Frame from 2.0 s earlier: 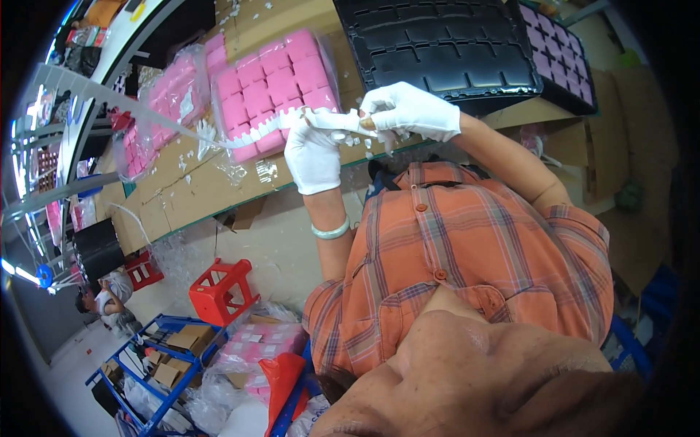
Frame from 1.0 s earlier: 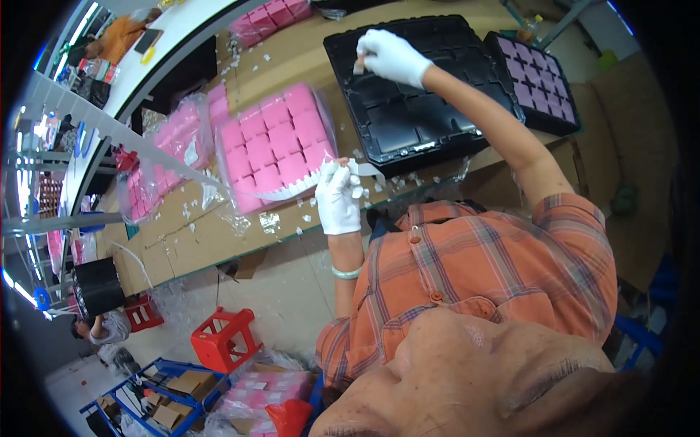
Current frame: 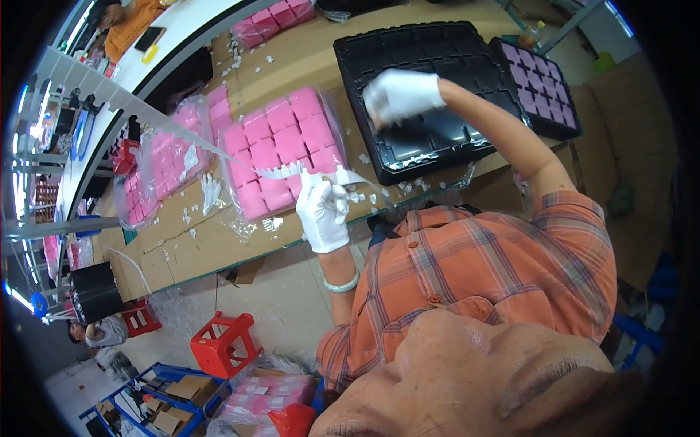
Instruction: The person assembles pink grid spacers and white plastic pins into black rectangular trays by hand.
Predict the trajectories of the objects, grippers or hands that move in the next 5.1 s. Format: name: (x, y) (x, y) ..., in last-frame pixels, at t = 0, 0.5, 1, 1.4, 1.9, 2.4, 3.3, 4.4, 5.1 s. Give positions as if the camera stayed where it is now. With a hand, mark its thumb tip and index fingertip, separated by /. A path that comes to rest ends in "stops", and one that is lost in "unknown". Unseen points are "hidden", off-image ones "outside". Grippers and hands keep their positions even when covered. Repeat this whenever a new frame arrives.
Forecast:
white notched adhesive strip: (284, 173) (333, 161) (397, 132) (406, 129) (406, 128) (398, 131) (384, 147) (310, 145) (297, 145)
left hand: (322, 182)/(325, 176) (377, 153)/(383, 151) (445, 160)/(449, 159) (449, 155)/(451, 156) (448, 156)/(452, 158) (444, 160)/(447, 162) (439, 149)/(439, 150) (370, 157)/(367, 156) (357, 158)/(355, 159)
right hand: (381, 124)/(383, 122) (405, 140)/(403, 137) (506, 105)/(509, 104) (500, 109)/(505, 108) (504, 103)/(505, 104) (501, 104)/(504, 104) (441, 136)/(438, 132) (456, 34)/(457, 32) (497, 144)/(493, 139)

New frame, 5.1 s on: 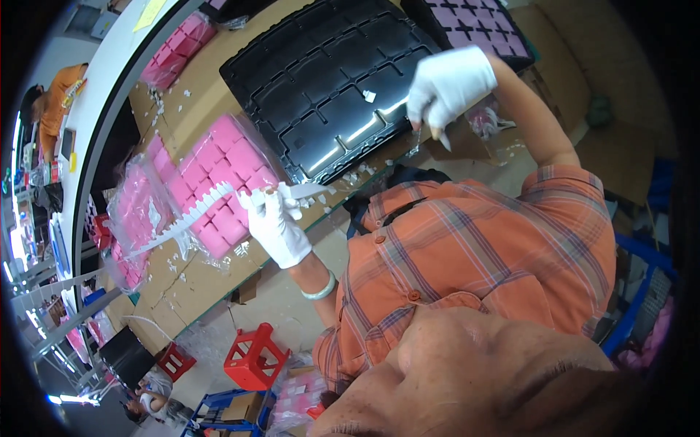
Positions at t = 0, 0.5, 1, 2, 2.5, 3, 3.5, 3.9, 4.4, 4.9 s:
white notched adhesive strip: (213, 199) (255, 185) (420, 61) (242, 15) (257, 74) (102, 274) stops
pink foam grid sheet: (224, 184) (224, 184) (224, 184) (224, 184) (224, 184) (224, 184) (224, 184) (221, 184) (223, 182) (246, 190)
left hand: (268, 192)/(269, 191) (290, 154)/(286, 150) (331, 92)/(332, 91) (341, 1)/outside (207, 126)/(206, 118) (269, 216)/(273, 223) (231, 133)/(228, 134) (222, 144)/(221, 141) (186, 181)/(182, 185) (192, 227)/(181, 208)
right hand: (421, 120)/(416, 116) (378, 88)/(382, 81) (369, 137)/(355, 121) outside (357, 131)/(319, 109) (296, 170)/(285, 170) (236, 142)/(238, 144) (215, 133)/(229, 129) (226, 137)/(227, 126) (298, 118)/(300, 111)

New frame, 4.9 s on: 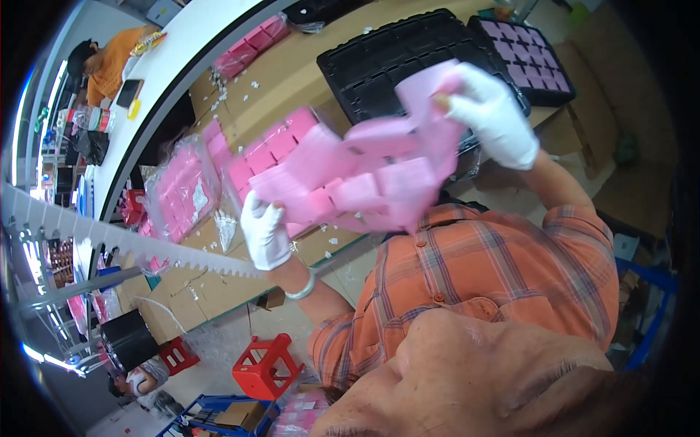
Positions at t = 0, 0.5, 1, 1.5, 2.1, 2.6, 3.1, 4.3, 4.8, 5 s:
black plastic tray: (416, 71) (416, 71) (416, 71) (416, 71) (416, 71) (416, 71) (416, 71) (443, 94) (538, 51) (560, 53)
pink foam grid sheet: (361, 164) (438, 111) (439, 81) (489, 120) (424, 88) (428, 88) (424, 92) (437, 92) (532, 48) (558, 50)
left hand: (278, 199)/(266, 178) (372, 86)/(368, 85) (353, 83)/(350, 83) (398, 87)/(396, 89) (341, 66)/(325, 69) (325, 68)/(312, 62) (370, 72)/(350, 66) (381, 172)/(372, 162) (520, 105)/(503, 89) (543, 90)/(536, 80)
right hand: (440, 102)/(436, 99) (485, 41)/(481, 40) (492, 21)/(487, 24) (522, 43)/(521, 46) (438, 21)/(444, 14) (467, 16)/(460, 7) (443, 37)/(443, 25) (527, 99)/(523, 94) (587, 99)/(580, 93) (606, 103)/(602, 101)

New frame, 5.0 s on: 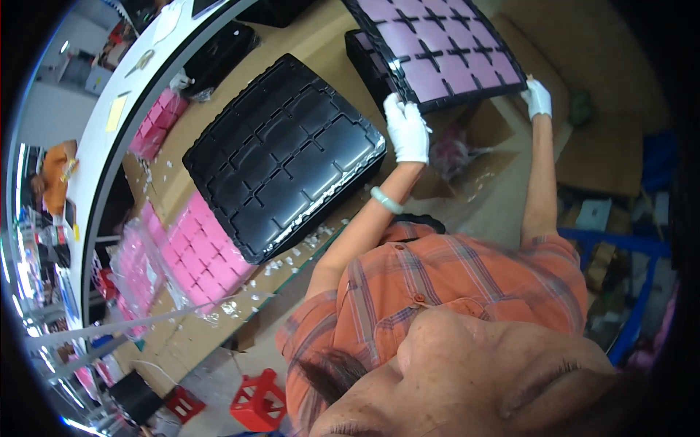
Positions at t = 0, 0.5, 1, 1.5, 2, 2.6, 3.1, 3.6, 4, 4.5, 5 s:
white notched adhesive strip: (153, 319) (153, 319) (153, 319) (153, 319) (191, 302) (165, 345) (171, 349) (179, 360) (189, 332) (181, 341) (176, 344)
black plastic tray: (437, 44) (414, 57) (413, 57) stops
pink foam grid sheet: (437, 40) (415, 56) (413, 54) (409, 62) stops
left hand: (413, 105)/(403, 95) (393, 103)/(382, 100) (393, 110)/(384, 117) (308, 266)/(305, 271) (251, 286)/(250, 281) (243, 270)/(217, 263) (262, 270)/(262, 262) (243, 282)/(242, 276) (253, 275)/(253, 270) (246, 280)/(247, 275) (241, 284)/(240, 277)
right hand: (529, 77)/(524, 77) (489, 79)/(490, 78) (483, 74)/(484, 75) (486, 85)/(484, 84) (298, 172)/(292, 167) (239, 269)/(238, 259) (259, 279)/(256, 279) (261, 278)/(257, 272) (253, 226)/(255, 222) (250, 211)/(252, 206) (255, 212)/(255, 211)

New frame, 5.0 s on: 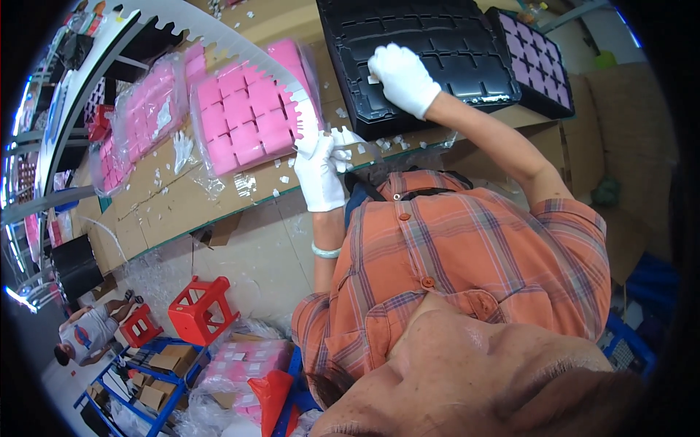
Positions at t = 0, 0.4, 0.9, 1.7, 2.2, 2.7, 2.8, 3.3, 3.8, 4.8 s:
white notched adhesive strip: (305, 113) (294, 107) (305, 91) (282, 100) (273, 93) (304, 99) (293, 111) (284, 121) (285, 113) (258, 125)
left hand: (325, 136)/(324, 131) (322, 131)/(323, 124) (350, 126)/(349, 126) (316, 120)/(312, 117) (331, 109)/(328, 104) (392, 110)/(392, 115) (403, 109)/(405, 111) (406, 100)/(405, 103) (399, 96)/(398, 97) (369, 96)/(369, 99)
right hand: (379, 75)/(378, 74) (381, 125)/(386, 120) (364, 100)/(365, 96) (348, 5)/(351, 2) (348, 79)/(346, 80) (429, 121)/(433, 110) (475, 78)/(480, 76) (492, 68)/(494, 68) (501, 92)/(505, 92) (461, 1)/(463, 5)

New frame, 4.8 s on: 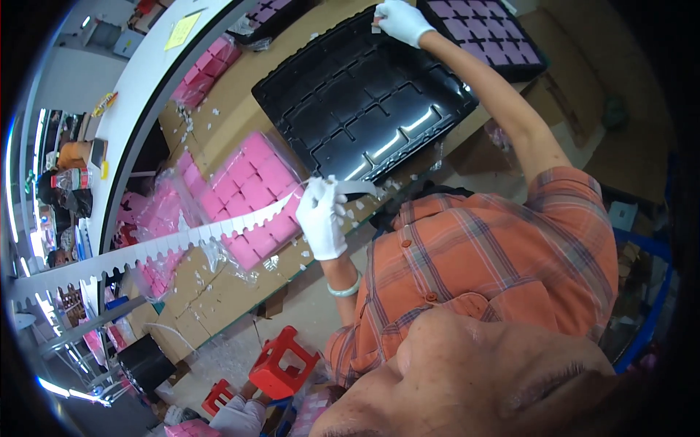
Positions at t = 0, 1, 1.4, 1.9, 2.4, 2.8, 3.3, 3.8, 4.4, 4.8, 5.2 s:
white notched adhesive strip: (262, 216) (212, 221) stops
pink foam grid sheet: (249, 199) (249, 199) (249, 199) (249, 199) (249, 199) (255, 206) (255, 205) (234, 209) (395, 107) (349, 95) (347, 93)
left hand: (329, 183)/(332, 182) (315, 292)/(312, 297) (263, 167)/(263, 169) (257, 151)/(253, 152) (261, 155)/(259, 155) (249, 163)/(245, 161) (215, 208)/(210, 213) (197, 236)/(186, 221) (317, 105)/(319, 105) (275, 95)/(262, 97) (271, 95)/(264, 95)
right hand: (375, 25)/(380, 27) (415, 62)/(423, 62) (494, 125)/(503, 121) (360, 120)/(364, 118) (269, 141)/(269, 137) (257, 147)/(263, 143) (250, 172)/(254, 168) (263, 167)/(267, 164) (443, 18)/(445, 20) (376, 21)/(382, 19) (378, 9)/(378, 12)

